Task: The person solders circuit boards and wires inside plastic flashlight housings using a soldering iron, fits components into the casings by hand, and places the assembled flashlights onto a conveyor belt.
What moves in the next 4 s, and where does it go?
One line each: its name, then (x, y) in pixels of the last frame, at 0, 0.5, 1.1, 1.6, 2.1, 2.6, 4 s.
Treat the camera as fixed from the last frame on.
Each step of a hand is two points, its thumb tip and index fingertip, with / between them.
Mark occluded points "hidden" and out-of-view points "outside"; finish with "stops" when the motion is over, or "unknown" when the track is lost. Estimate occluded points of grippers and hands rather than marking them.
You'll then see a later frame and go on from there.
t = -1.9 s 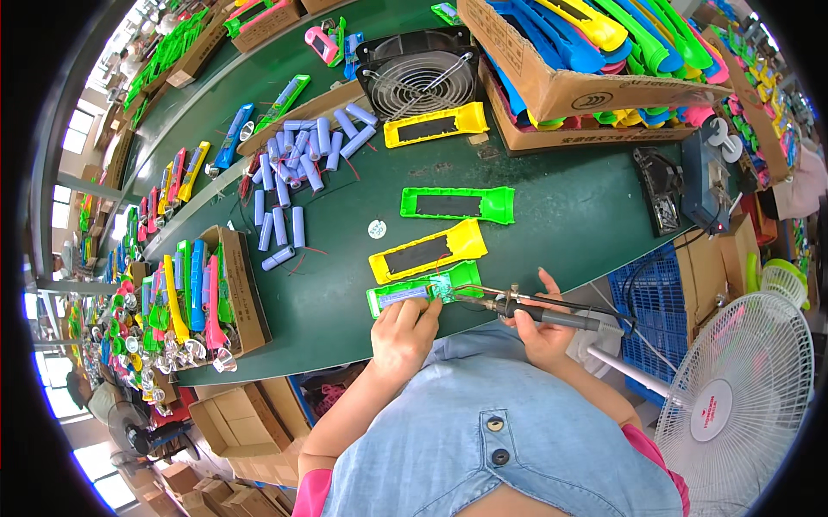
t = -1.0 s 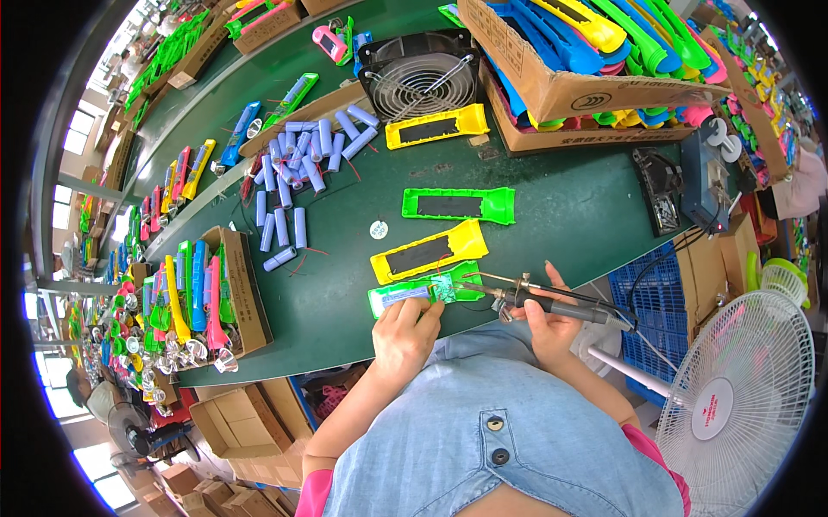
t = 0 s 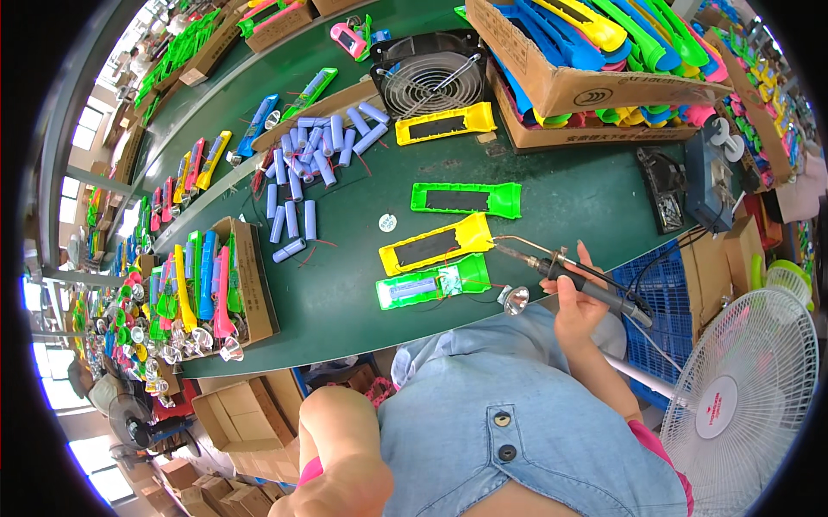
soldering iron: (577, 280) (579, 273) (538, 209) (531, 225) (527, 217) (517, 212) (522, 222)
green flashlight housing with battery: (433, 283) (433, 283) (443, 278) (280, 64) (258, 100) (253, 86) (273, 99)
yellow flashlight cover: (436, 244) (433, 244) (441, 267) (270, 61) (272, 84) (261, 82) (263, 94)
blue flashlight housing with battery: (257, 125) (257, 125) (257, 125) (257, 125) (257, 125) (240, 103) (433, 286)
right hand: (558, 281)/(565, 261) (561, 272)/(564, 256) (520, 218)/(527, 194) (517, 234)/(520, 207) (516, 240)/(523, 209) (510, 230)/(507, 202) (517, 238)/(519, 204)

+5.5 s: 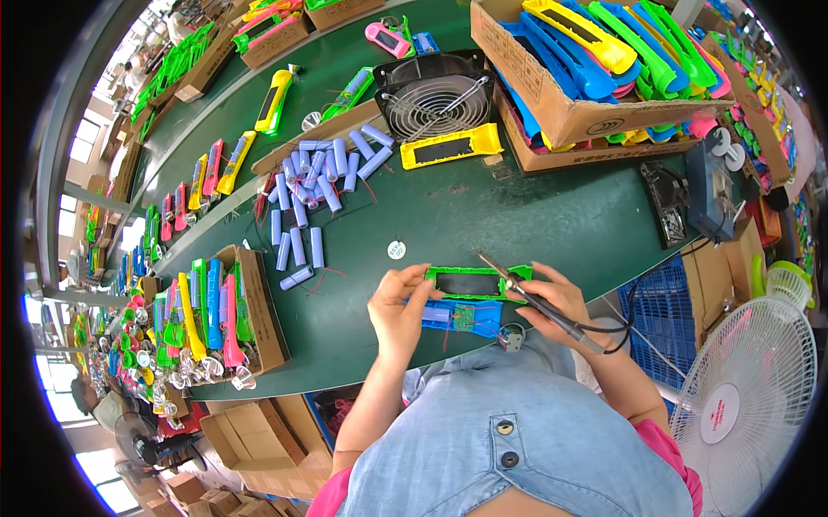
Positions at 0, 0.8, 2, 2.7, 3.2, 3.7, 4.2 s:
soldering iron: (538, 301) (520, 276) (545, 291) (541, 289) (574, 285) (554, 277) (535, 307)
green flashlight cover: (476, 283) (466, 284) (476, 285) (471, 282) (456, 283) (457, 283) (468, 279)
left hand: (425, 282)/(430, 271) (431, 283)/(429, 282) (426, 281)/(426, 281) (473, 314)/(482, 302) (463, 286)/(465, 285) stops
right hand: (521, 307)/(521, 280) (502, 279)/(500, 271) (521, 309)/(532, 271) (514, 308)/(528, 268) (545, 291)/(551, 275) (534, 283)/(535, 272) (511, 324)/(518, 290)

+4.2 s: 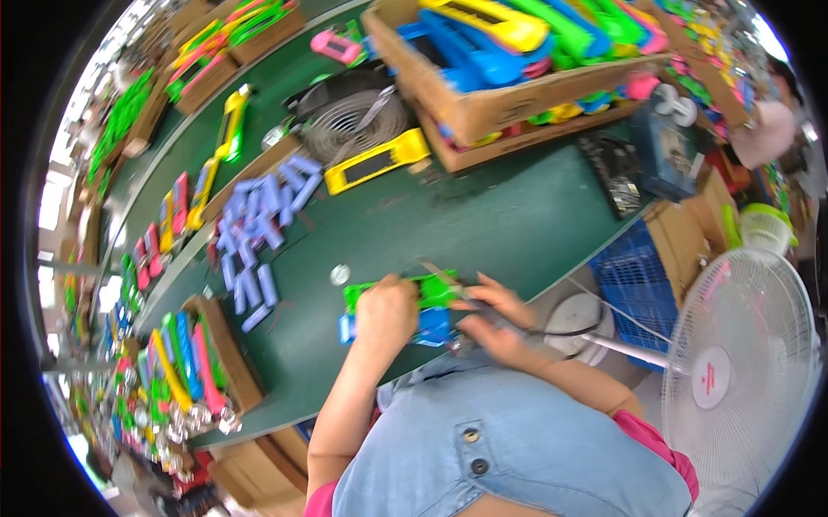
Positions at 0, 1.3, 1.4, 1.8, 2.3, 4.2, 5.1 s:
soldering iron: (481, 308) (509, 316) (507, 310) (501, 308) (513, 305) (505, 316) (541, 293)
green flashlight cover: (411, 292) (398, 270) stops
blue flashlight housing with battery: (411, 327) (401, 308) (400, 308) (401, 309) (400, 309) hidden (396, 316)
left hand: (408, 296)/(409, 296) (413, 324)/(407, 322) (410, 321)/(404, 322) stops
right hand: (462, 329)/(461, 295) (485, 330)/(487, 311) (495, 315)/(499, 294) (488, 311)/(490, 290) (495, 313)/(498, 294) (488, 321)/(491, 307) (523, 298)/(528, 279)

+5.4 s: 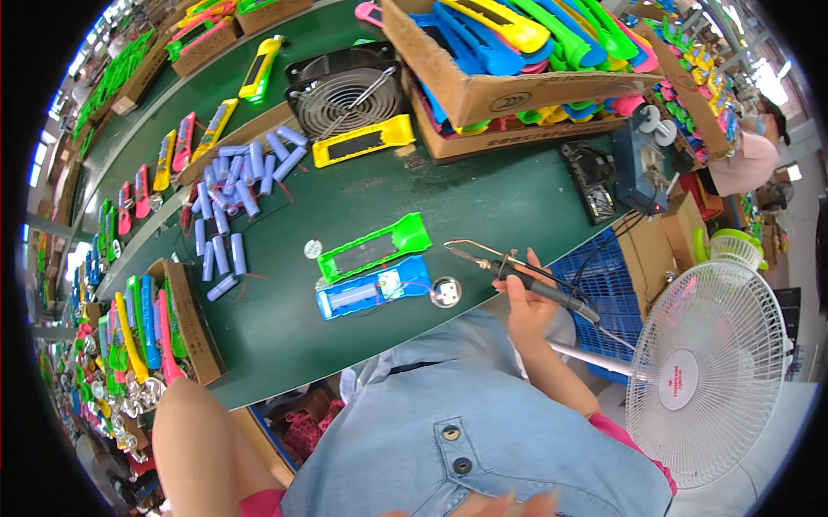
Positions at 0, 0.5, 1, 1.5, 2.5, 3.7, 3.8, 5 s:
soldering iron: (530, 283) (538, 272) (554, 260) (553, 240) (675, 69) (443, 189) (430, 208) (455, 223)
green flashlight cover: (374, 249) (369, 250) (378, 285) (166, 86) (208, 83) stops
blue flashlight housing with battery: (373, 288) (373, 288) (385, 301) (178, 83) (223, 78) stops
pink flashlight housing with battery: (184, 142) (184, 142) (184, 142) (184, 142) (175, 139) (357, 326) (359, 324) (350, 329)
blue flashlight cover: hidden hidden hidden hidden hidden (330, 207) (336, 231) (363, 228)
pink flashlight cover: hidden hidden hidden hidden hidden (318, 161) (318, 197) (278, 242)
pink flashlight cover: hidden hidden hidden hidden hidden (315, 145) (318, 182) (342, 211)
green flashlight cover with white streak: hidden hidden hidden hidden hidden (394, 156) (394, 156) (367, 163)
left hand: outside/(453, 504) (317, 264)/(307, 242) (359, 318)/(340, 309) (184, 129)/(164, 130) (184, 136)/(172, 99) (331, 323)/(321, 316) (332, 323)/(322, 316) (280, 260)/(273, 252)
right hand: (506, 280)/(515, 261) (521, 267)/(531, 252) (536, 252)/(547, 237) (544, 235)/(551, 226) (638, 68)/(667, 45) (435, 219)/(431, 177) (419, 256)/(400, 232) (428, 242)/(440, 203)

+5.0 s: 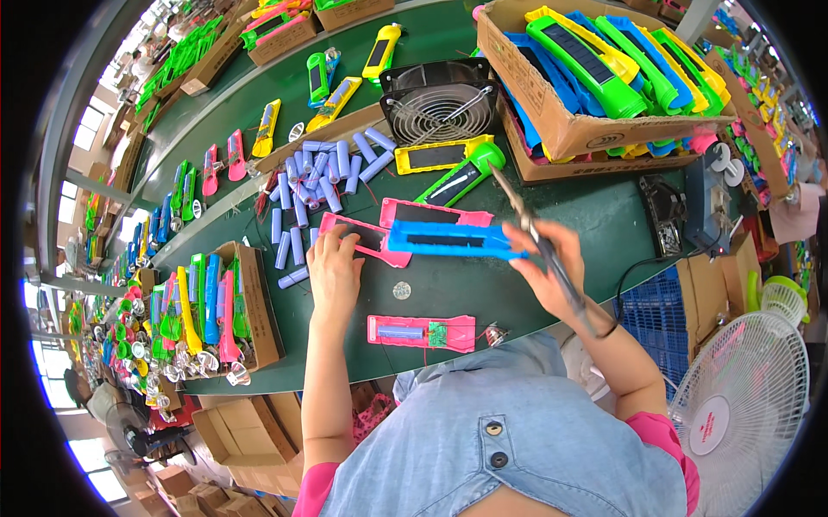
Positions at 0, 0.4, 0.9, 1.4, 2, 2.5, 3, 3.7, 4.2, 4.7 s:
soldering iron: (543, 248) (532, 298) (513, 322) (497, 288) (491, 287) (492, 287) (489, 288) (490, 288) (519, 309) (512, 303)
blue flashlight cover: (455, 240) (488, 279) (448, 295) (440, 297) (440, 298) (441, 298) (440, 298) (447, 297) stops
left hand: (362, 256)/(358, 248) (461, 330)/(467, 321) (402, 297)/(405, 294) (401, 301)/(403, 300) stops
right hand: (514, 262)/(533, 227) (527, 309)/(526, 291) (498, 323)/(500, 305) (479, 292)/(478, 282) (475, 293)/(474, 283) (476, 292)/(474, 283) (470, 295)/(469, 286) (474, 293)/(472, 283) (503, 317)/(510, 294) (500, 318)/(508, 291)

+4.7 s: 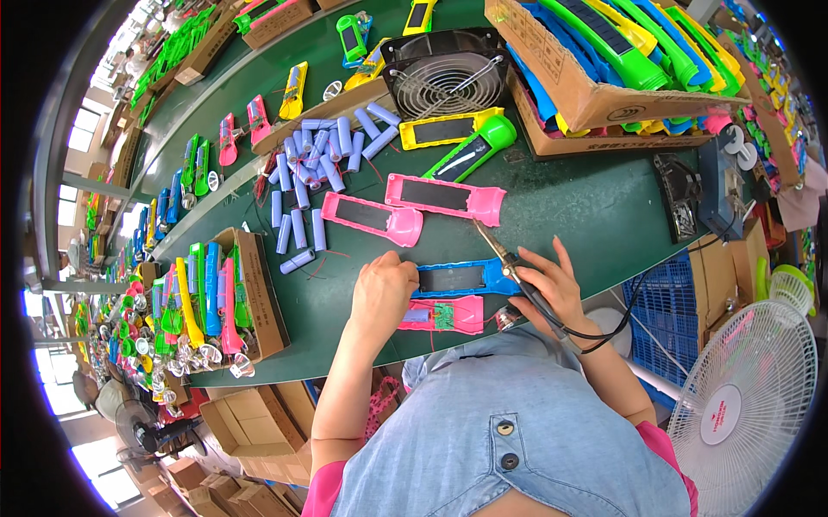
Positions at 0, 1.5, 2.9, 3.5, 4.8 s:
soldering iron: (525, 284) (544, 268) (503, 273) (550, 318) (547, 318)
pink flashlight housing with battery: (435, 315) (435, 315) (444, 292) stops
blue flashlight cover: (463, 278) (441, 277) (446, 255) stops
left hand: (412, 283)/(410, 281) (444, 282)/(447, 281) (447, 325)/(454, 312) (458, 312)/(460, 302) (448, 307)/(446, 304)
right hand: (512, 301)/(521, 272) (524, 276)/(524, 263) (492, 308)/(481, 257) (528, 322)/(535, 307) (527, 320)/(535, 305)

